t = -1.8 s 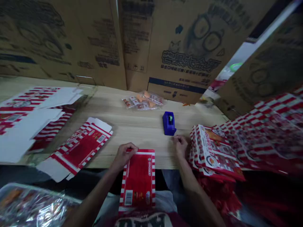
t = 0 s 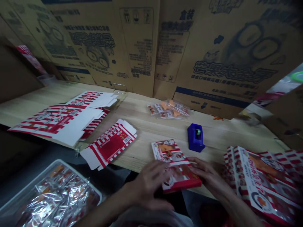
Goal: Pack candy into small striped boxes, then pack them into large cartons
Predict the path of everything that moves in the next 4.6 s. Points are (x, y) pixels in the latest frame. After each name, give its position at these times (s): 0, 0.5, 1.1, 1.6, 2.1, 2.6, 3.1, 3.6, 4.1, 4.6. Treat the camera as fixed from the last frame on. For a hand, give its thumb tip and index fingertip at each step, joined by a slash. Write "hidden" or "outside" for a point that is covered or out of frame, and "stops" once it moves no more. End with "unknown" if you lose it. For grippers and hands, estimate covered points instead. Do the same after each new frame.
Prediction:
red-and-white striped candy box: (174, 165) (289, 184) stops
red-and-white striped candy box: (111, 144) (113, 142) (124, 147) (142, 162) (145, 164) (143, 154) (162, 156) (169, 156) (161, 175) (162, 176)
left hand: (170, 199)/(172, 169) (121, 154)/(115, 134) (129, 157)/(124, 133) (148, 179)/(144, 147) (151, 183)/(148, 149) (146, 163)/(143, 136) (156, 152)/(152, 141) (156, 157)/(156, 162) (155, 150)/(156, 148) (154, 151)/(154, 148)

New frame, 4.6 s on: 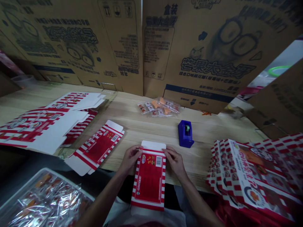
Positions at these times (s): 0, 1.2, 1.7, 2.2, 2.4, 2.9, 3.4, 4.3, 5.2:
red-and-white striped candy box: (150, 177) (151, 180) (151, 183) (148, 175) (140, 171) (134, 181) (133, 181) (138, 159) (135, 157)
clear plastic candy packet: (159, 107) (159, 107) (159, 107) (159, 107) (159, 107) (159, 107) (159, 107) hidden (177, 166)
left hand: (144, 151)/(144, 148) (145, 152)/(144, 156) (145, 157)/(147, 158) (140, 148)/(141, 146) (140, 142)/(140, 141) (153, 153)/(152, 154) (155, 160)/(155, 162) (135, 170)/(143, 148) (140, 170)/(142, 145)
right hand: (164, 152)/(162, 150) (163, 153)/(164, 157) (181, 147)/(182, 143) (191, 138)/(188, 139) (191, 145)/(188, 146) (168, 156)/(169, 160) (152, 169)/(154, 163) unknown

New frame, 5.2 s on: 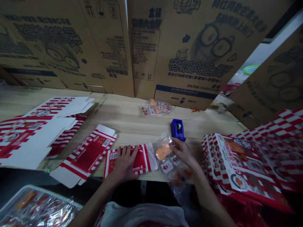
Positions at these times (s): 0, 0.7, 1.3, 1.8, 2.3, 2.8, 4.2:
red-and-white striped candy box: (130, 161) (130, 160) (133, 162) (133, 162) (133, 163) (151, 184) (147, 192)
left hand: (136, 173)/(137, 147) (138, 171)/(141, 146) (140, 177)/(145, 150) (142, 181)/(145, 151) (147, 171)/(141, 147) (143, 164)/(139, 150) (137, 160)/(137, 164)
right hand: (171, 146)/(169, 139) (162, 151)/(153, 146) (159, 151)/(157, 152) (181, 160)/(185, 153) (158, 164)/(162, 160) (162, 162)/(166, 155) (155, 159)/(155, 161)

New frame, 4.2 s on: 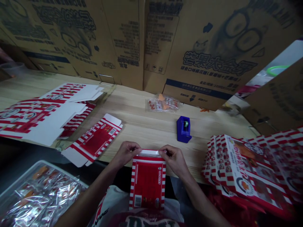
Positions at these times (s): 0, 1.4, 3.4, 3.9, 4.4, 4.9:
left hand: (142, 150)/(141, 155) (144, 153)/(144, 156) (151, 152)/(148, 155) (154, 153)/(151, 156) stops
right hand: (159, 152)/(159, 154) (160, 154)/(162, 157) (185, 142)/(183, 146) (159, 154)/(161, 157) (157, 155)/(158, 153) (155, 160)/(158, 150)

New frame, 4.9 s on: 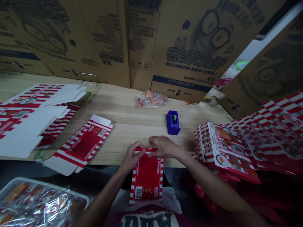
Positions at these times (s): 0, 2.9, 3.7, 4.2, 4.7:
red-and-white striped candy box: (147, 175) (231, 138) stops
red-and-white striped candy box: (82, 144) (85, 142) (112, 153) (121, 155) (122, 156)
left hand: (146, 149)/(144, 152) (98, 147)/(87, 129) (123, 160)/(119, 138) (132, 163)/(123, 140) (133, 163)/(124, 139)
right hand: (149, 154)/(151, 144) (182, 160)/(182, 154) (125, 137)/(126, 132) (130, 135)/(131, 135) (130, 141)/(128, 142)

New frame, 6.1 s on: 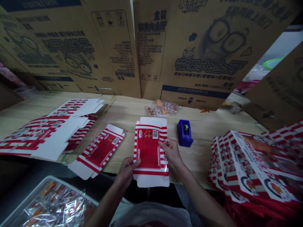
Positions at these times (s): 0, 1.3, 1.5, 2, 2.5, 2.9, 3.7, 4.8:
red-and-white striped candy box: (151, 152) (152, 178) (152, 178) (153, 178) (153, 179) (154, 181) (154, 180) (142, 171)
left hand: (142, 161)/(145, 161) (144, 150)/(145, 149) (145, 151)/(145, 153) (143, 149)/(142, 151) (146, 153)/(140, 155) (144, 158)/(146, 153) (145, 161)/(145, 159) (145, 143)/(143, 143)
right hand: (158, 142)/(158, 140) (162, 151)/(161, 149) (163, 151)/(159, 151) (161, 150)/(161, 150) (159, 152)/(164, 154) (162, 157)/(163, 158) (164, 155)/(161, 157) unknown

